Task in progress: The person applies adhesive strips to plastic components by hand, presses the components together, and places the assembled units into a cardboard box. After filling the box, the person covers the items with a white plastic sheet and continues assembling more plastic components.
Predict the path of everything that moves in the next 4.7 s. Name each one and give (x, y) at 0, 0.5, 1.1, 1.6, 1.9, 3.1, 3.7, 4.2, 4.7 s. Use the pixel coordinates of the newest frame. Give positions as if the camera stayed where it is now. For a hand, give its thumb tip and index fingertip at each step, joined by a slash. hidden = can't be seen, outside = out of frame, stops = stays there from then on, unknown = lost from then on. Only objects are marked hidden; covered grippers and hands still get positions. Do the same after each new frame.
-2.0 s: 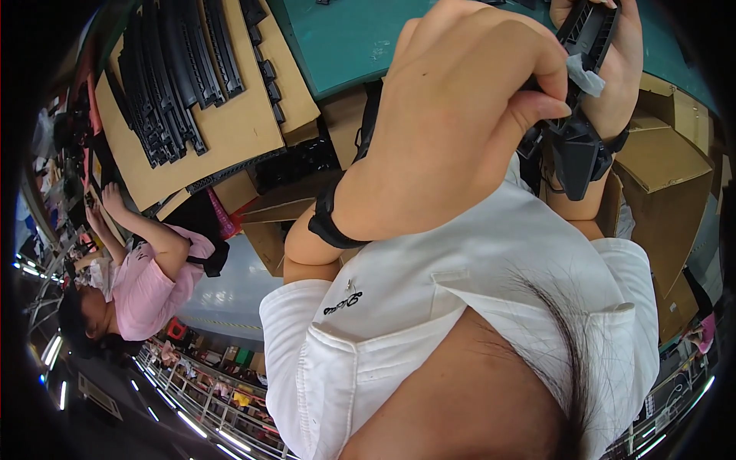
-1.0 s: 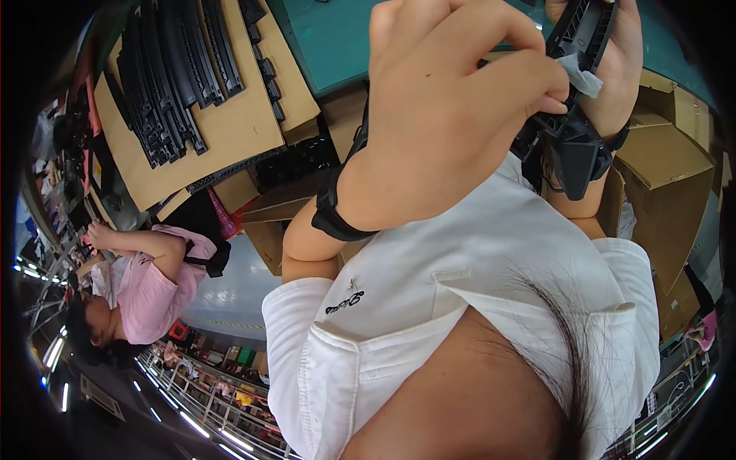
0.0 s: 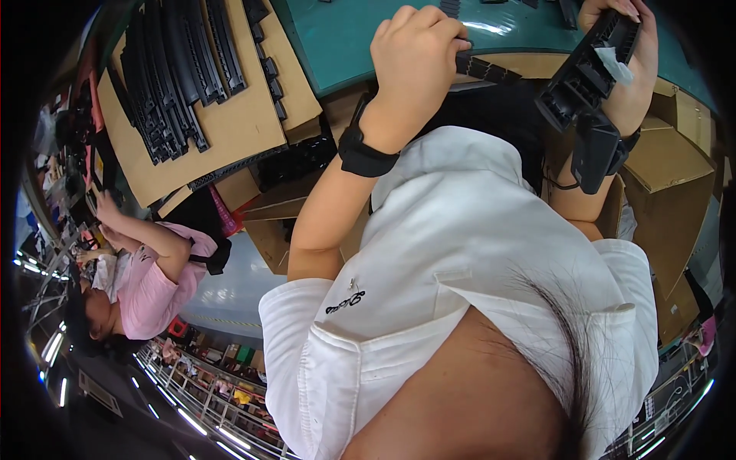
black plastic trim with white tape: (598, 58) (589, 60) (580, 62) (579, 63) (581, 62) (580, 50) (577, 46) (578, 49) (580, 52)
left hand: (458, 43)/(459, 33) (475, 40)/(471, 37) (503, 68)/(504, 52) (500, 65)/(499, 52) (493, 62)/(491, 50) (474, 49)/(473, 49) (473, 60)/(470, 52) (486, 81)/(493, 66) (489, 103)/(507, 89)

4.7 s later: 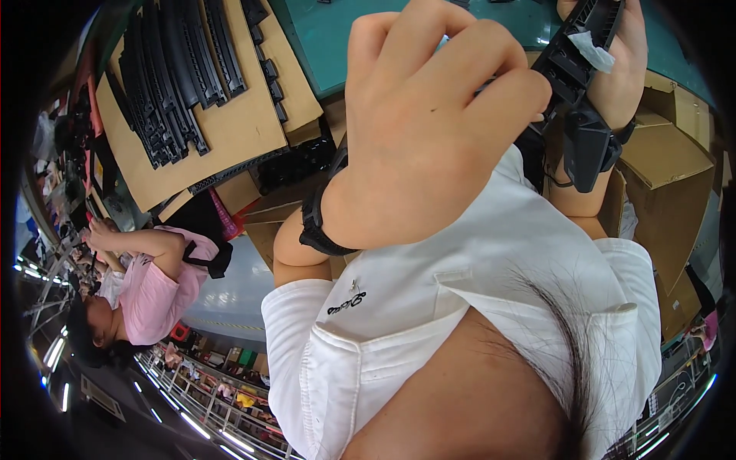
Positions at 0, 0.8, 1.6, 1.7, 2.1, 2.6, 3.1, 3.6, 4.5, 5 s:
black plastic trim with white tape: (578, 48) (582, 34) outside (148, 26) (136, 79) stops
wide curved black plastic cover: hidden hidden hidden hidden hidden outside outside outside (552, 18) (553, 22)
narrow black plastic insert: hidden hidden hidden hidden outside hidden outside outside (563, 22) (564, 31)
left hand: (490, 100)/(507, 86) (496, 86)/(510, 62) (264, 20)/(267, 1) (198, 45)/(178, 42) (151, 79)/(125, 83) (460, 17)/outside outside outside/(470, 3) (462, 48)/(462, 43) (493, 50)/(487, 43)

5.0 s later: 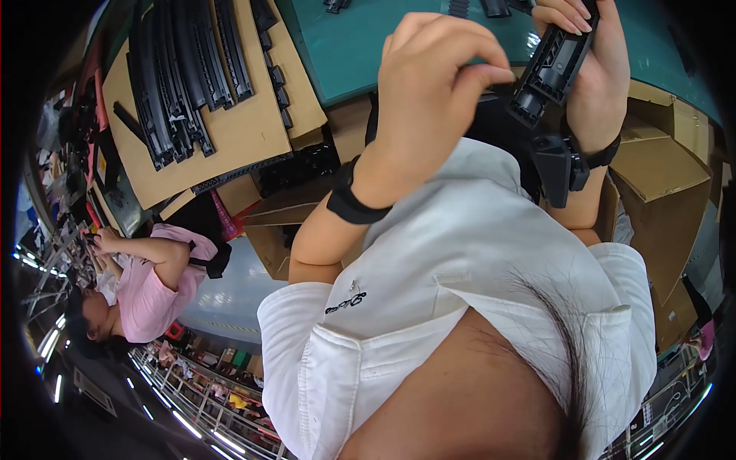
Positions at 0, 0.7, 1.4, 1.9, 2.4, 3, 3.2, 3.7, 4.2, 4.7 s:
wide curved black plastic cover: (554, 52) (573, 63) (577, 55) (582, 51) (570, 60) (574, 71) (573, 71) (571, 71) (574, 32) outside
narrow black plastic insert: (566, 52) (585, 59) (587, 56) (594, 53) (584, 54) (585, 58) (584, 58) (583, 59) (578, 38) outside
left hand: (496, 68)/(491, 61) (516, 77)/(514, 71) (491, 54)/(488, 46) (464, 65)/(463, 64) (478, 69)/(475, 56) (501, 93)/(513, 78) (506, 92)/(516, 80) (505, 93)/(512, 98) (515, 103)/(489, 21) (468, 51)/(467, 20)

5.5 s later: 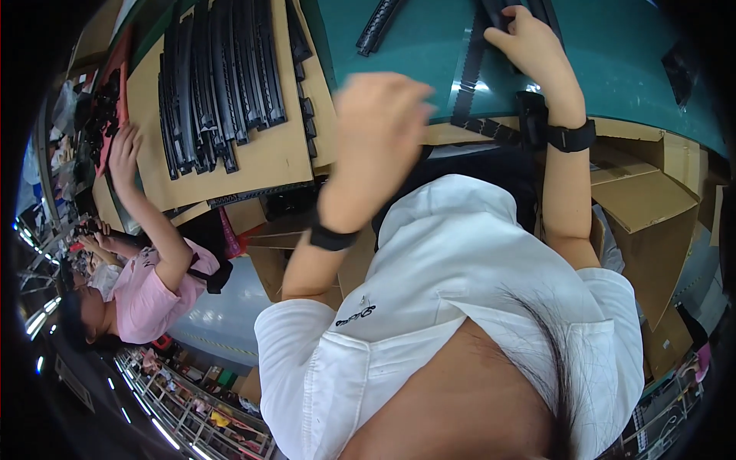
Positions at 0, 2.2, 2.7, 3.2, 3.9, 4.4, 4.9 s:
curved black plastic trim: (506, 14) (586, 95) (593, 87) (586, 54) outside (205, 79) (205, 79)
curved black plastic trim: hidden hidden hidden outside outside (581, 32) (566, 38)
left hand: (421, 110)/(423, 95) (547, 138)/(561, 134) (528, 155)/(554, 135) (543, 113)/(544, 151) (319, 61)/(347, 75) (234, 111)/(238, 123) (483, 107)/(485, 101)
right hand: (500, 20)/(510, 23) (596, 34)/(580, 27) (601, 43)/(609, 50) (577, 34)/(557, 27) (550, 19)/(564, 11) (585, 51)/(590, 49) (576, 22)/(557, 28)

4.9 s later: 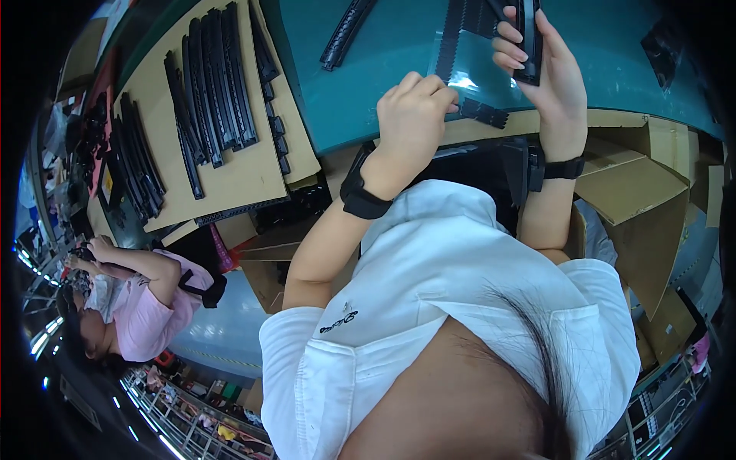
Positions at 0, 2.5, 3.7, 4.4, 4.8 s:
curved black plastic trim: (528, 29) (515, 78) outside (205, 109) (205, 109)
curved black plastic trim: hidden hidden outside (524, 7) (559, 19)
right hand: (537, 10)/(517, 19) (551, 10)/(526, 35) outside (523, 16)/(540, 13) (545, 9)/(544, 13)

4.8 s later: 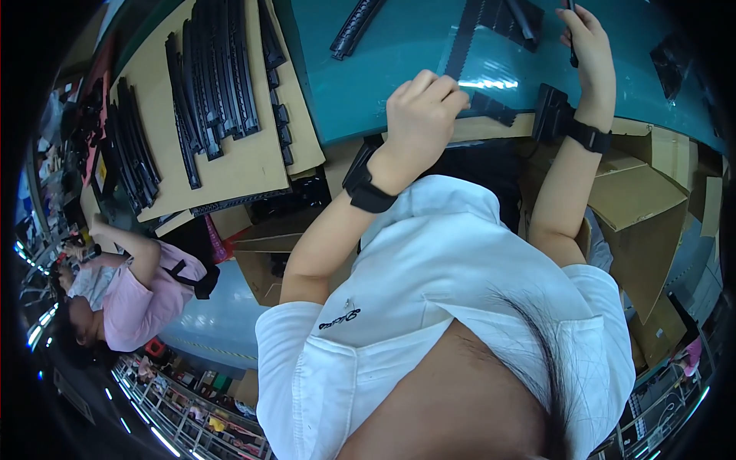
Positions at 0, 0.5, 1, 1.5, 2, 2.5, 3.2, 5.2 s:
curved black plastic trim: (572, 23) (554, 42) (545, 60) (548, 71) (550, 74) (549, 76) (291, 30) hidden
left hand: (462, 107)/(461, 104) (464, 98)/(462, 94) (490, 100)/(492, 91) (491, 125)/(501, 109) (500, 141)/(514, 123) (525, 120)/(518, 113) (291, 69)/(322, 90) (441, 48)/(444, 47)
right hand: (558, 12)/(557, 16) (560, 10)/(542, 6) (555, 12)/(545, 20) (545, 4)/(546, 21) (547, 5)/(574, 33) (554, 5)/(574, 29) outside unknown

